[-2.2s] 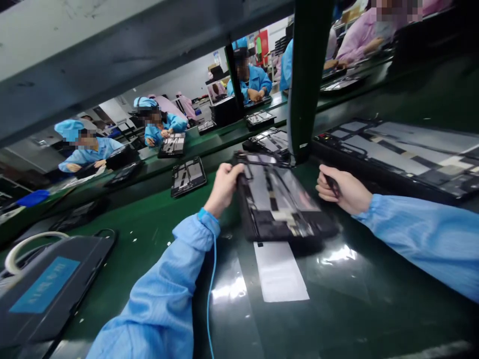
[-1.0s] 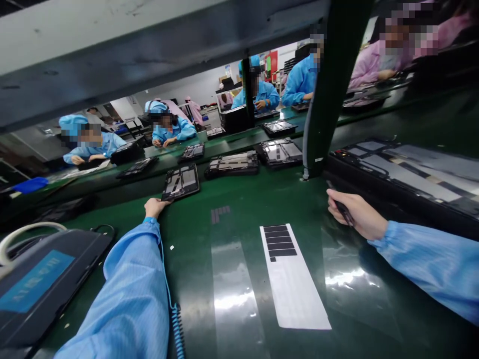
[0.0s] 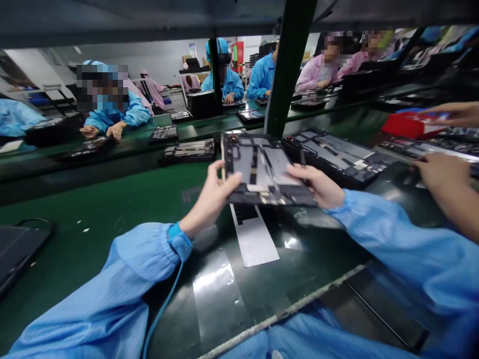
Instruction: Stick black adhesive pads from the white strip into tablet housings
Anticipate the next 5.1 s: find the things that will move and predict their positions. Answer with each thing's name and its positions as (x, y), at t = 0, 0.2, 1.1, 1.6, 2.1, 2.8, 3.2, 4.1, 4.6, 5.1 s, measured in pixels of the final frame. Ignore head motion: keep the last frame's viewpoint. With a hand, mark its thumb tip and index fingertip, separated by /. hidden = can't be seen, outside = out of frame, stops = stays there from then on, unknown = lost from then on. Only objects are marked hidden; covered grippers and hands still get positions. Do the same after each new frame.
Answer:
black tablet housing: (266, 170) (312, 200) (283, 212) stops
black tweezers: (304, 165) (350, 189) (247, 208) (286, 180) (293, 192) (212, 169) (193, 174) (207, 144) (268, 186) (271, 184)
left hand: (241, 175)/(231, 161) (261, 224)/(265, 205) (236, 223)/(242, 222) (238, 219)/(248, 209) (256, 221)/(262, 216) (227, 217)/(233, 210) (192, 210)/(187, 195) (189, 208)/(186, 197) (260, 231)/(260, 224) (261, 240)/(263, 238)
right hand: (291, 174)/(294, 179) (325, 202)/(321, 194) (238, 219)/(240, 217) (268, 188)/(278, 193) (276, 197)/(284, 204) (204, 174)/(208, 174) (184, 181)/(190, 183) (197, 151)/(206, 158) (259, 189)/(264, 195) (261, 185)/(266, 190)

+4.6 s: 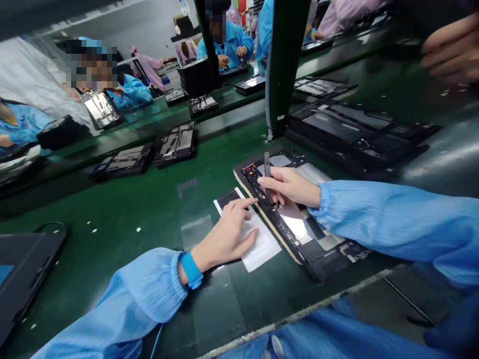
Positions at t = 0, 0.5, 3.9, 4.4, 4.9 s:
black tablet housing: (177, 145) (177, 145) (124, 163) (123, 126) (346, 190)
black tweezers: (268, 177) (271, 173) (280, 167) (293, 138) (402, 150)
left hand: (257, 230)/(256, 224) (259, 240)/(260, 239) (100, 159)/(114, 168) (98, 138)/(105, 141) (260, 236)/(262, 217)
right hand: (256, 181)/(264, 187) (260, 176)/(266, 181) (270, 166)/(277, 179) (271, 148)/(272, 159) (355, 162)/(355, 167)

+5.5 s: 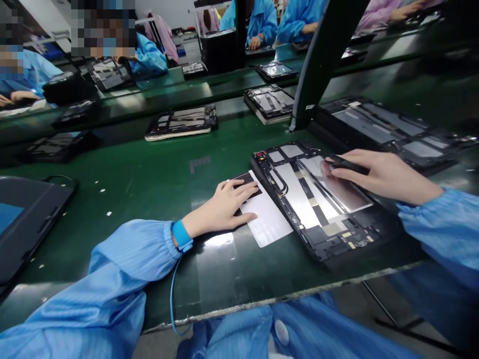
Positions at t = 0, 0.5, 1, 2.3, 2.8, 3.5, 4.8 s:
black tablet housing: (322, 194) (315, 208) stops
black tweezers: (347, 166) (256, 180) (313, 165) (203, 144) (194, 145) (201, 90) (284, 157)
left hand: (258, 218)/(262, 190) (253, 218)/(258, 190) (255, 220)/(261, 189) (198, 178)/(191, 163) (200, 183)/(192, 162) (198, 183)/(192, 163) (265, 213)/(272, 215)
right hand: (335, 171)/(331, 165) (244, 197)/(246, 193) (282, 174)/(297, 180) (192, 144)/(199, 148) (186, 149)/(193, 153) (187, 97)/(202, 111) (274, 159)/(280, 165)

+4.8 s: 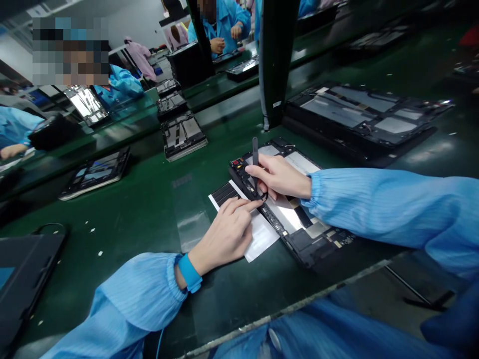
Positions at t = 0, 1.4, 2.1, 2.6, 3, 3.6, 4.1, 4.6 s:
black tablet housing: (293, 202) (288, 185) (212, 103) (158, 142) stops
black tablet housing: (183, 137) (183, 137) (183, 137) (140, 151) (142, 149) (132, 151) (198, 139) (325, 193)
black tweezers: (255, 165) hidden (291, 137) (278, 159) (278, 159) (280, 162) (309, 135) (359, 154)
right hand: (246, 169)/(254, 173) (285, 146)/(293, 155) (280, 141)/(281, 158) (268, 163)/(275, 176) (270, 163)/(278, 178) (269, 163)/(278, 178) (296, 120)/(285, 151) (335, 170)/(340, 167)

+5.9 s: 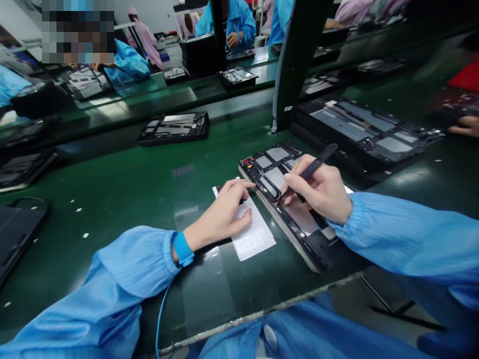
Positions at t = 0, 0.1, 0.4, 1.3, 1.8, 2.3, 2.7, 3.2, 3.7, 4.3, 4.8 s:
black tweezers: (307, 174) (305, 175) (303, 176) (295, 154) (296, 146) (234, 220) (236, 215) (285, 154) (265, 164) (265, 163) (266, 157)
clear film strip with black pads: (198, 249) (198, 249) (198, 249) (135, 219) (184, 234) (200, 214) stops
left hand: (246, 211)/(251, 202) (258, 217)/(259, 214) (258, 220)/(260, 217) (170, 204)/(155, 198) (201, 222)/(200, 203) (225, 251)/(226, 202) (227, 253)/(228, 200) (240, 251)/(240, 207) (265, 234)/(264, 225) (266, 235)/(266, 234) (273, 244)/(273, 243)
right hand: (283, 177)/(296, 183) (280, 184)/(293, 190) (278, 187)/(290, 194) (275, 163)/(277, 166) (266, 165)/(271, 165) (222, 238)/(228, 238) (224, 234)/(231, 234) (265, 168)/(270, 179) (256, 169)/(260, 175) (255, 168)/(261, 175) (257, 162)/(261, 169)

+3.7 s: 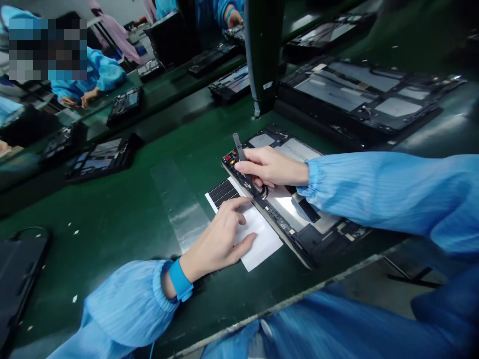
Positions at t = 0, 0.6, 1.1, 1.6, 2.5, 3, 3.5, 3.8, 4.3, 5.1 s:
black tablet housing: (293, 194) (293, 194) (293, 194) (293, 194) (307, 201) (212, 163) (123, 137) (96, 136) stops
black tweezers: (243, 160) (244, 158) (244, 151) (245, 153) (284, 121) (307, 103) (265, 145) (249, 154) (247, 153) (243, 152)
left hand: (253, 236)/(249, 228) (255, 237)/(253, 237) (262, 245)/(262, 244) (266, 257)/(271, 241) (264, 181)/(242, 204) (182, 120)/(163, 126) (133, 133)/(139, 135) (172, 170)/(171, 163) (185, 187)/(185, 170) (223, 223)/(234, 201)
right hand: (234, 167)/(241, 172) (233, 166)/(242, 172) (235, 159)/(242, 165) (235, 157)/(244, 165) (286, 134)/(297, 142) (293, 96)/(293, 111) (256, 150)/(266, 153) (253, 156)/(259, 156) (249, 156)/(254, 155) (248, 155)/(250, 154)

